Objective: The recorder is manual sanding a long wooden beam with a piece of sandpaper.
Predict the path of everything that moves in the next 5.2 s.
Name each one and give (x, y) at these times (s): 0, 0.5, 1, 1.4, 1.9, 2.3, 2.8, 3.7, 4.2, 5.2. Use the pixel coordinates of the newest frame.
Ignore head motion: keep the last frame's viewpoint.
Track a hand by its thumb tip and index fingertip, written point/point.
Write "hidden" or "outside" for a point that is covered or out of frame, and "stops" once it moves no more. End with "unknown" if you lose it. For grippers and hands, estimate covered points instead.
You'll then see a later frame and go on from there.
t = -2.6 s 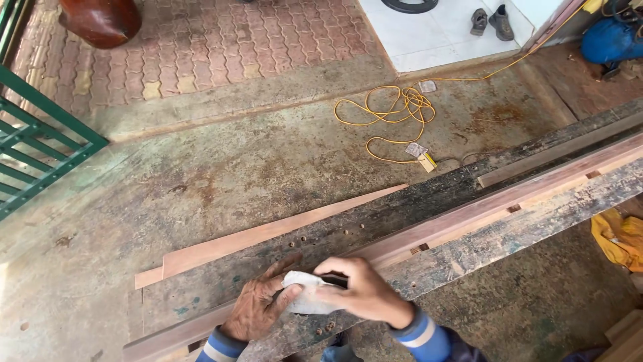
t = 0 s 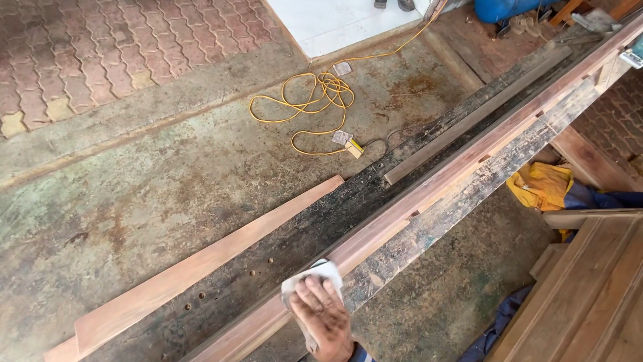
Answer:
white sandpaper pad: (313, 281) (326, 259) (395, 218) (317, 262) (234, 328) outside outside outside outside (231, 315)
right hand: (334, 268)/(339, 246) (317, 280)/(311, 269) (371, 242)/(368, 228) (309, 293)/(298, 284) (222, 361)/(207, 350) outside outside outside outside (214, 350)/(207, 338)

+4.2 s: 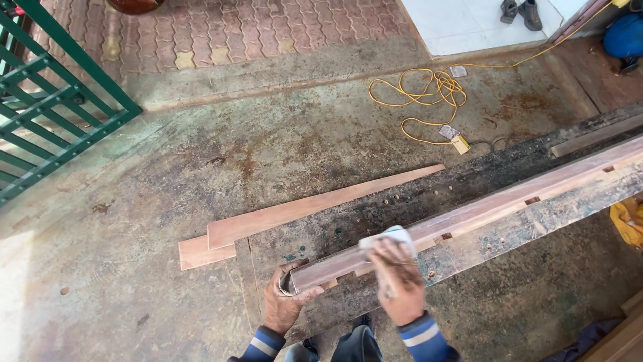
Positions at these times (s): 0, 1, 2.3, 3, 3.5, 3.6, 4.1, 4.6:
white sandpaper pad: (389, 242) (462, 199) (402, 231) (548, 187) (620, 151) (562, 164) (639, 129) (558, 157)
folded grey sandpaper: (286, 284) (309, 269) (341, 261) (326, 269) (421, 223) (442, 214) (519, 195) (404, 242)
left hand: (321, 289)/(303, 263) (341, 285)/(330, 238) (363, 271)/(334, 244) (339, 283)/(314, 244) unknown
right hand: (373, 266)/(364, 253) (440, 223)/(439, 212) (401, 246)/(398, 236) (508, 203)/(505, 190) (577, 168)/(574, 158) (551, 174)/(550, 162) (626, 136)/(627, 126) (551, 175)/(551, 166)

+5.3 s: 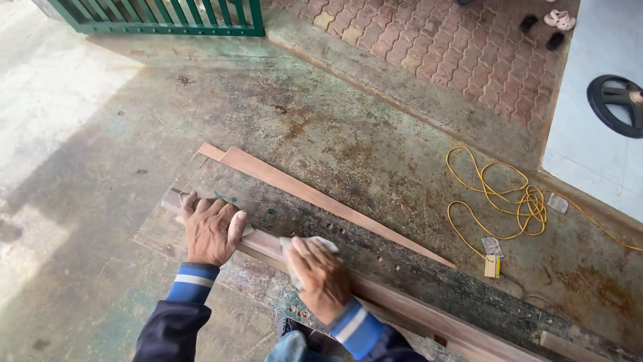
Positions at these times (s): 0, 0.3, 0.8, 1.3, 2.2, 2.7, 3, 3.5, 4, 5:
white sandpaper pad: (309, 253) (395, 299) (343, 268) (474, 327) (376, 277) (420, 298) (313, 248) (422, 299) (341, 262) (335, 260)
folded grey sandpaper: (239, 226) (243, 228) (245, 226) (242, 223) (217, 209) (220, 209) (219, 211) (217, 208) (221, 210) (236, 223)
left hand: (245, 213)/(237, 217) (249, 211)/(240, 216) (246, 206)/(239, 214) (246, 206)/(239, 213) (220, 196)/(213, 203) (220, 195)/(215, 200) (219, 197)/(213, 203) (218, 196)/(213, 201) (219, 195)/(215, 202) (236, 212)/(230, 211)
right hand: (303, 270)/(298, 248) (383, 317)/(381, 295) (329, 275)/(330, 260) (443, 329)/(446, 320) (361, 283)/(360, 268) (399, 310)/(400, 292) (295, 248)/(297, 237) (402, 314)/(399, 295) (323, 276)/(325, 263) (318, 273)/(318, 255)

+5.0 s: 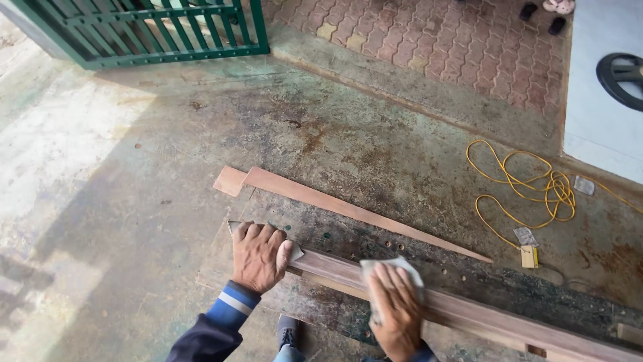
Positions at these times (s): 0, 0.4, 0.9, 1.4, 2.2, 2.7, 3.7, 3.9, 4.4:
white sandpaper pad: (392, 276) (450, 299) (494, 328) outside (547, 350) (540, 341) outside (577, 352) (573, 352)
folded grey sandpaper: (290, 250) (278, 249) (260, 239) (421, 308) (402, 299) (404, 301) (338, 276) stops
left hand: (291, 240)/(282, 238) (277, 243)/(272, 238) (271, 257)/(269, 217) (416, 332)/(435, 284) (394, 307)/(411, 271) (397, 308)/(411, 275) (337, 287)/(341, 248) stops
right hand: (374, 290)/(375, 273) (422, 302)/(426, 291) (459, 326)/(466, 312) outside/(569, 353) (528, 351)/(545, 344) (518, 331)/(526, 333) outside (556, 354)/(569, 346) (561, 354)/(576, 344)

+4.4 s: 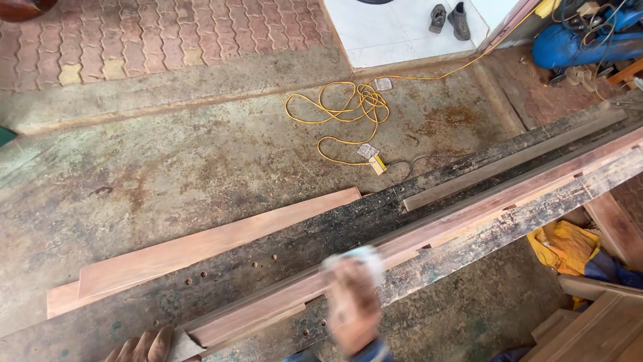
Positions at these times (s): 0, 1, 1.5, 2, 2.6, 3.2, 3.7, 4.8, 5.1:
white sandpaper pad: (353, 265) (371, 258) (415, 249) (391, 248) (162, 360) outside outside (166, 360) outside
folded grey sandpaper: (183, 346) (181, 346) (179, 347) outside outside outside outside outside outside
left hand: (193, 356)/(168, 321) (198, 356)/(167, 321) (196, 356)/(164, 321) outside/(112, 350) outside outside outside outside outside
right hand: (348, 273)/(350, 259) (352, 281)/(347, 270) (388, 263)/(383, 248) (382, 268)/(372, 254) outside outside outside outside outside

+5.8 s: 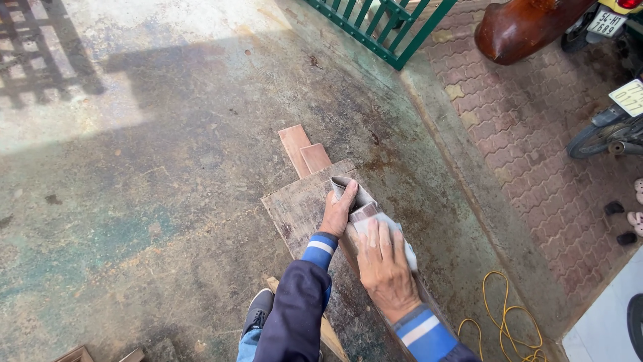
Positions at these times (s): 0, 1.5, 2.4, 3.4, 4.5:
white sandpaper pad: (382, 237) (436, 330) (371, 211) (414, 283) (419, 294)
right hand: (368, 256)/(367, 231) (423, 331)/(424, 320) (371, 235)/(372, 207) (414, 302)/(414, 274) (403, 302)/(394, 278)

